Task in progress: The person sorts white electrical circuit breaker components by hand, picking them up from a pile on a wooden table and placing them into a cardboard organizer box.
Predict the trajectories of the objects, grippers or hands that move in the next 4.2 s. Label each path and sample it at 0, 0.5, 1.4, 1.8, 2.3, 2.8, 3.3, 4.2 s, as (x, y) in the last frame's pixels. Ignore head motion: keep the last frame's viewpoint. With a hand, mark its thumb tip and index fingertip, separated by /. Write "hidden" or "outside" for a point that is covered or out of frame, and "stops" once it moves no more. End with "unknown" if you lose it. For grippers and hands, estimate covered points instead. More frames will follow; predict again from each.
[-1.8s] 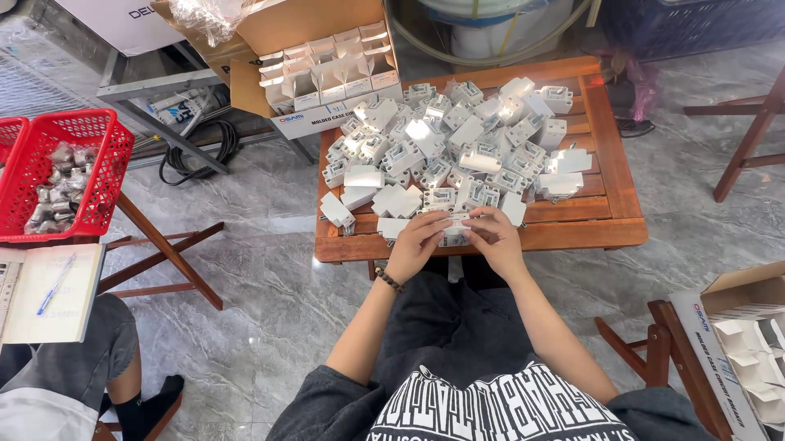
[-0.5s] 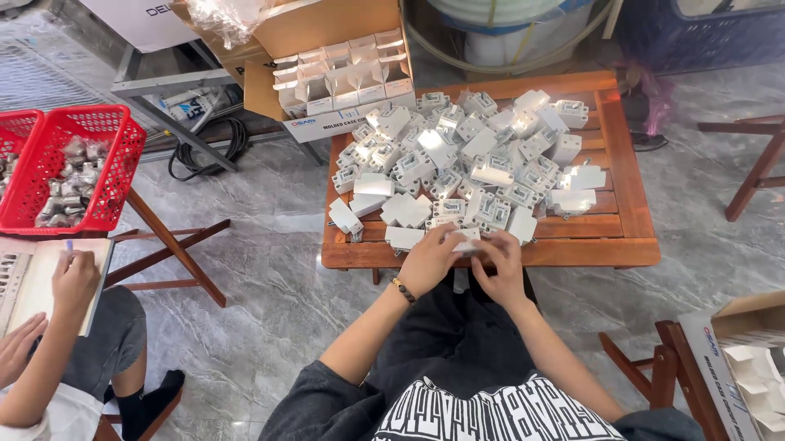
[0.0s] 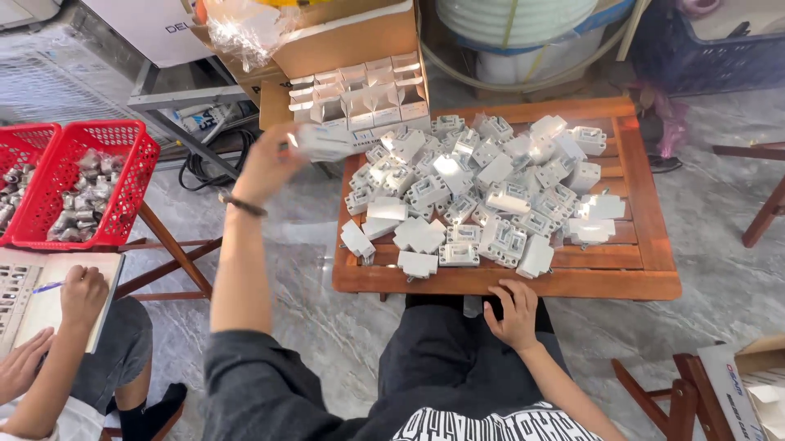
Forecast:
small white product box: (323, 142) (303, 122) (309, 127) (309, 130) (309, 136) (309, 143) stops
small white product box: (303, 111) (303, 111) (303, 111) (301, 111) (327, 117) (501, 290) (600, 265) (595, 268)
left hand: (310, 157)/(302, 128) (291, 118)/(297, 97) (295, 134)/(310, 122) (302, 129)/(315, 111) (357, 153)/(352, 122) (524, 344)/(526, 310) (498, 333)/(504, 302) (394, 278)/(414, 261)
right hand: (485, 301)/(489, 287) (487, 297)/(491, 287) (487, 294)/(491, 285) (486, 295)/(488, 286) (492, 298)/(493, 288) (511, 315)/(524, 287) (601, 276)/(620, 257) (611, 305)/(632, 292)

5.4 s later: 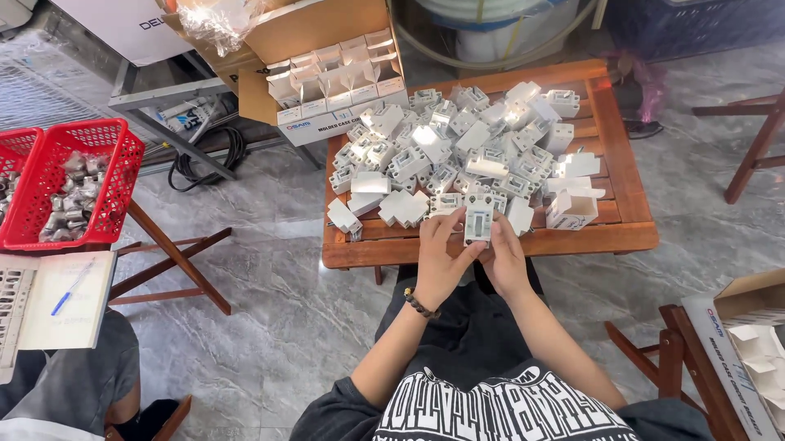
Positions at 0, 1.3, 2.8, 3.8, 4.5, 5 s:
white circuit breaker: (478, 223) (494, 218) (492, 220) (489, 225) (480, 221) (473, 224)
left hand: (483, 242)/(464, 207) (496, 246)/(497, 205) (494, 243)/(483, 231) (476, 245)/(467, 214) (479, 237)/(465, 213) (482, 240)/(467, 205)
right hand: (499, 222)/(476, 208) (517, 215)/(490, 207) (517, 217)/(492, 206) (512, 221)/(497, 203) (513, 215)/(495, 190) (510, 216)/(477, 208)

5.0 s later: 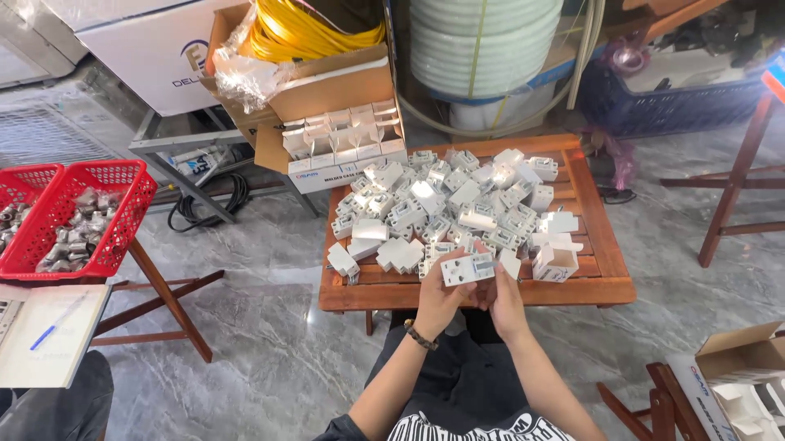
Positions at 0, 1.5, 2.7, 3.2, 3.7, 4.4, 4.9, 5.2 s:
left hand: (476, 282)/(463, 249) (464, 279)/(428, 233) (464, 281)/(427, 245) (467, 282)/(432, 239) (466, 284)/(452, 245) (485, 282)/(461, 252) (458, 271)/(463, 259) (452, 267)/(464, 265)
right hand: (502, 261)/(472, 253) (481, 277)/(491, 249) (472, 280)/(469, 253) (475, 272)/(461, 256) (507, 261)/(458, 273) (495, 267)/(452, 267) (500, 271)/(461, 261) (501, 270)/(464, 264)

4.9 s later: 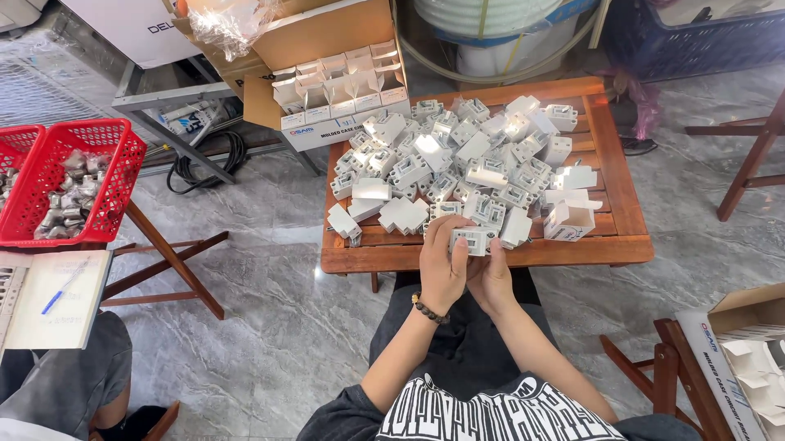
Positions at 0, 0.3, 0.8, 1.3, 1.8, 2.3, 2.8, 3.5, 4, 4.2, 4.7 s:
small white product box: (569, 220) (569, 220) (569, 220) (564, 219) (563, 220) (501, 244) (489, 249) (472, 255) (476, 247) stops
white circuit breaker: (471, 241) (472, 241) (474, 239) (467, 238) (463, 236) (464, 243) (491, 263) (456, 240) (453, 240) stops
left hand: (461, 236)/(466, 223) (454, 232)/(468, 229) (483, 258)/(466, 219) (466, 251)/(456, 225) (460, 249)/(450, 225) (456, 254)/(449, 231) (485, 269)/(482, 245) (453, 248)/(447, 227) (458, 248)/(441, 225) stops
right hand: (506, 234)/(465, 224) (506, 233)/(468, 226) (510, 224)/(471, 227) (567, 230)/(573, 224) (573, 231)/(585, 213) (488, 248)/(497, 230) (459, 258)/(492, 241) (463, 259)/(476, 245) (465, 256)/(478, 224) (466, 255)/(475, 237) (465, 254)/(477, 227)

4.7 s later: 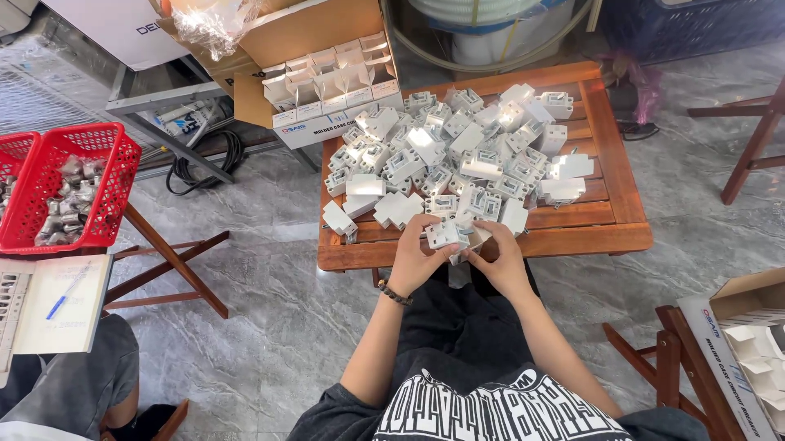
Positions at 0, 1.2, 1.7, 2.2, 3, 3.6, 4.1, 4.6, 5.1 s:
small clear bag of screws: (350, 238) (350, 238) (350, 238) (350, 238) (348, 240) (347, 241) (385, 236) (449, 224) (452, 226)
left hand: (456, 244)/(438, 220) (464, 247)/(459, 222) (465, 247)/(461, 224) (460, 254)/(460, 230) (352, 207)/(350, 200) (356, 245)/(348, 250) (386, 238)/(387, 241) (446, 237)/(444, 231) (445, 221)/(447, 218)
right hand: (461, 248)/(472, 221) (467, 255)/(478, 228) (466, 255)/(479, 229) (466, 254)/(479, 227) (482, 274)/(501, 243) (483, 287)/(487, 268) (461, 266)/(456, 259) (462, 219)/(461, 214) (462, 220)/(457, 212)

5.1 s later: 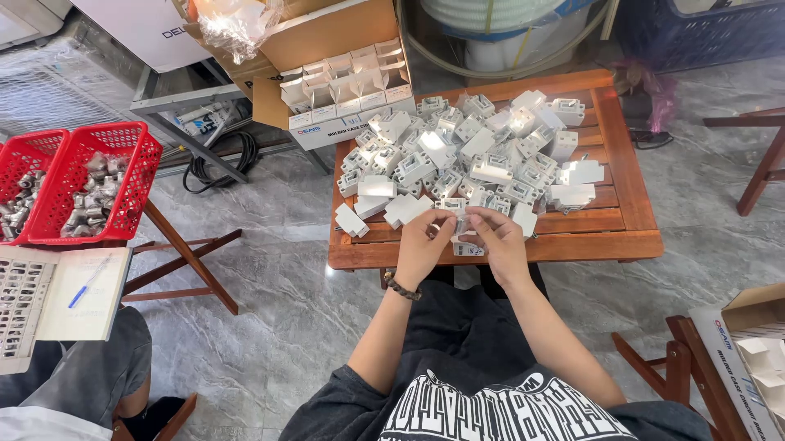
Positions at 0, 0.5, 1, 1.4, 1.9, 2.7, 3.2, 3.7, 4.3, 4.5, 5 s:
small clear bag of screws: (461, 222) (453, 224) (458, 221) (466, 225) (467, 223) (465, 223) (468, 219) (481, 233) hidden hidden hidden
left hand: (455, 217)/(457, 215) (450, 211)/(450, 209) (444, 206)/(452, 202) (470, 232)/(474, 215) (466, 227)/(465, 222) (457, 223)/(460, 211) (463, 223)/(459, 209) (472, 234)/(474, 233) (440, 227)/(442, 212) (451, 230)/(449, 211) (455, 246)/(469, 230)
right hand: (471, 217)/(467, 209) (458, 224)/(458, 220) (467, 233)/(467, 224) (476, 227)/(480, 223) (469, 229)/(471, 220) (479, 225)/(475, 214) (474, 224)/(482, 212) (486, 235)/(495, 229) (497, 228)/(495, 225) (480, 231)/(488, 218) (484, 235)/(479, 224)

